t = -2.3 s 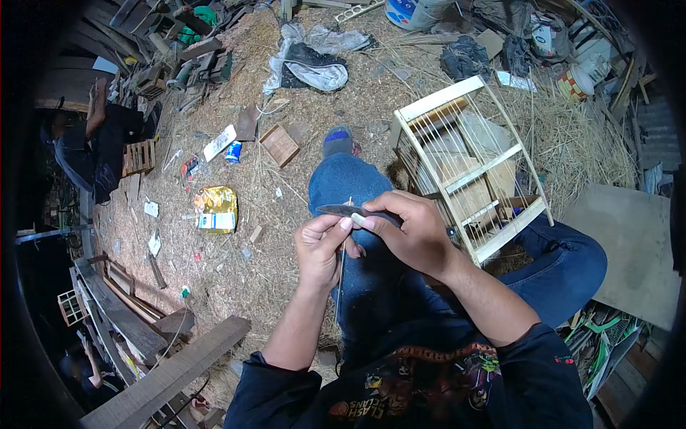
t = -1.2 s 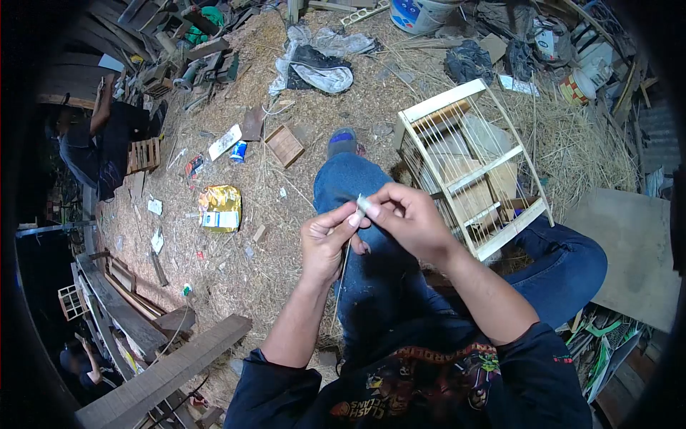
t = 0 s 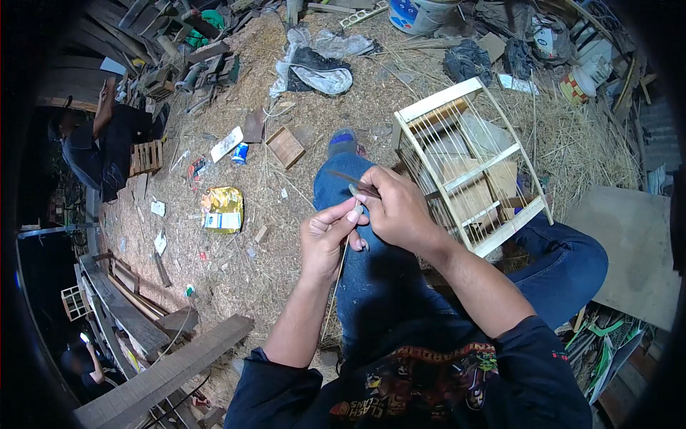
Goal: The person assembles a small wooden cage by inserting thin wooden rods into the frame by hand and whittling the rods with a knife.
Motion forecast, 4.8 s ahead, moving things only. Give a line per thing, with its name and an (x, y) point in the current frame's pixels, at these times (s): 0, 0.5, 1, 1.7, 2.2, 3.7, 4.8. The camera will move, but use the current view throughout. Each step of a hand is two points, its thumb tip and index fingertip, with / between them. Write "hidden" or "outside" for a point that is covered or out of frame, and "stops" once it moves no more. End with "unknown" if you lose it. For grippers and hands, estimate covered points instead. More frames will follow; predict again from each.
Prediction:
small wooden cage: (471, 168) (471, 168) (471, 168) (471, 168) (484, 183) (461, 169) (451, 176)
black-handled knife: (364, 187) (385, 187) (387, 196) (448, 188) (577, 131) hidden (513, 160)
thin wooden rod: (342, 263) (340, 259) (343, 263) (371, 265) (466, 213) (546, 223) (541, 214)
left hand: (353, 212)/(358, 200) (354, 218)/(360, 210) (362, 229)/(367, 221) (387, 205)/(391, 186) (472, 115)/(460, 95) (524, 138)/(507, 126) (456, 100)/(449, 88)
right hand: (362, 195)/(368, 191) (362, 197)/(367, 201) (367, 210)/(373, 222) (437, 207)/(433, 186) (561, 139)/(559, 130) (537, 177)/(535, 170) (537, 188)/(534, 190)

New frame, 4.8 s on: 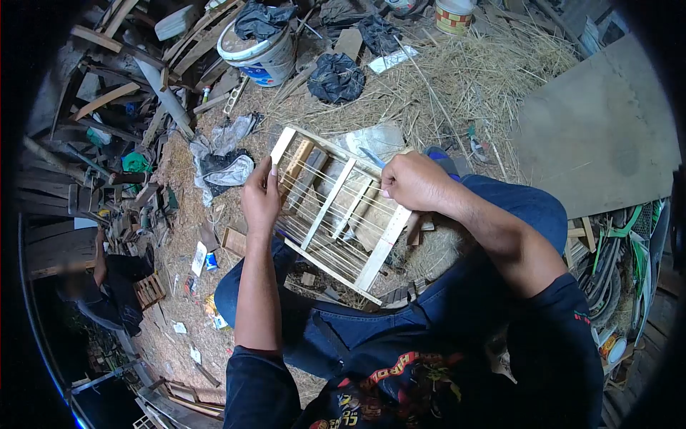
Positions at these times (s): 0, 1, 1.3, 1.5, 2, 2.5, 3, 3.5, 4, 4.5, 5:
thin wooden rod: (413, 209) (410, 206) (408, 205) (407, 205) (378, 199) (365, 191) (340, 172) stops
right hand: (390, 189)/(391, 191) (389, 192)/(391, 192) (390, 191)/(391, 193) (391, 190)/(391, 194) (385, 191)/(386, 194) (376, 189)/(381, 190) (344, 169)/(350, 165) (332, 168)/(336, 165) (318, 159)/(322, 157) (312, 155)/(316, 154) (308, 153)/(315, 154)

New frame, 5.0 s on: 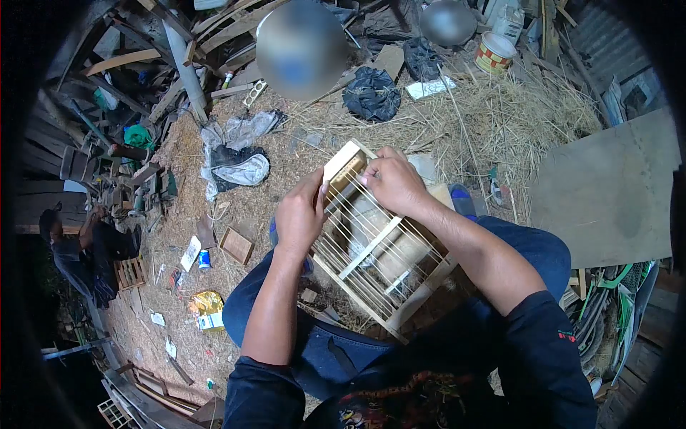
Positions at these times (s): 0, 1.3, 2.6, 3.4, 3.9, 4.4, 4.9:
small wooden cage: (374, 240) (377, 240) (382, 243) (386, 243) stops
thin wooden rod: (389, 206) (391, 215) (408, 221) (414, 230) stops
left hand: (323, 186)/(321, 170) (325, 187)/(322, 170) (325, 186)/(322, 169) (333, 189)/(329, 171) (340, 190)/(336, 175) stops
right hand: (365, 180)/(370, 181) (358, 175)/(366, 176) (431, 236)/(429, 234) (441, 245)/(439, 245) (444, 251)/(441, 249) stops

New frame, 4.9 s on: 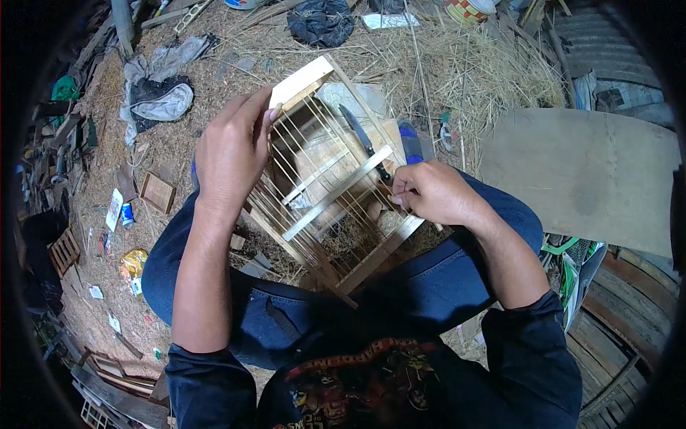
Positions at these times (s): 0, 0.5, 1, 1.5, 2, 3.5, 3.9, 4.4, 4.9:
thin wooden rod: (364, 171) (365, 169) (364, 168) (364, 170) (365, 169) (364, 171) (362, 167) (359, 163) (354, 155)
right hand: (402, 197)/(400, 195) (401, 196)/(401, 193) (399, 193)/(400, 192) (401, 197)/(401, 196) (406, 195)/(400, 194) (404, 198)/(399, 196) (409, 197)/(404, 199) (413, 178)/(422, 175) (411, 189)/(423, 188)

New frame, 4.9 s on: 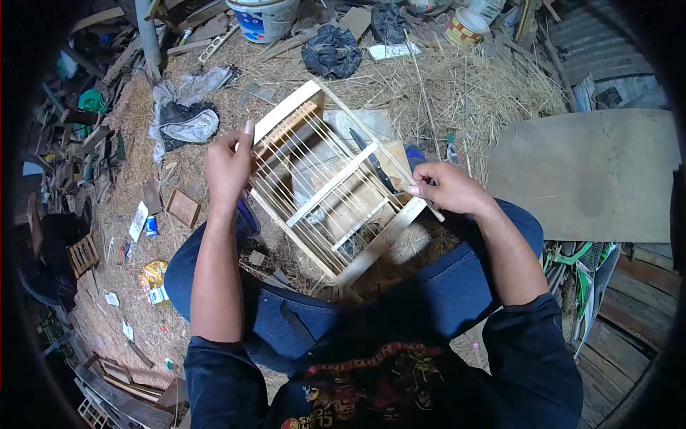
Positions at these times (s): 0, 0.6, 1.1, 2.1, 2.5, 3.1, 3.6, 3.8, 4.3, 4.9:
small wooden cage: (332, 182) (320, 165) (348, 169) (347, 158) (346, 159) (346, 159) (350, 159) stops
left hand: (252, 127)/(245, 132) (266, 77)/(256, 79) (362, 72)/(350, 62) (308, 213)/(318, 223) (292, 214)/(301, 218) (293, 212)/(302, 217) (296, 210)/(306, 218) (298, 209)/(305, 213) stops
right hand: (408, 192)/(420, 192) (390, 194)/(403, 200) (368, 238)/(376, 242) (370, 228)/(382, 222) (339, 221)/(340, 219) (333, 219)/(334, 216) (329, 220)/(335, 219) (329, 221)/(335, 219) (328, 222)/(333, 220) (336, 220)/(341, 219)

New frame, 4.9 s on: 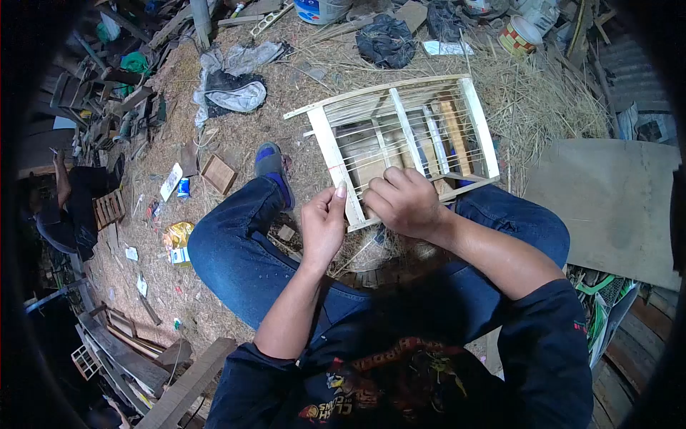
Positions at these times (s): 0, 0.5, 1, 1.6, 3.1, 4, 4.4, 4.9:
small wooden cage: (402, 147) (403, 146) (404, 148) (401, 151) (342, 184) (341, 167) stops
left hand: (344, 186)/(351, 192) (343, 186)/(352, 197) (344, 187)/(352, 196) (337, 193)/(344, 207) (277, 155)/(274, 151) (260, 153)/(269, 156) stops
right hand: (377, 202)/(383, 202) (372, 206)/(375, 204) (375, 208)/(382, 202) (479, 116)/(479, 123) (319, 77)/(317, 72) (394, 128)/(394, 126) (397, 124)/(394, 121) (421, 106)/(419, 105)

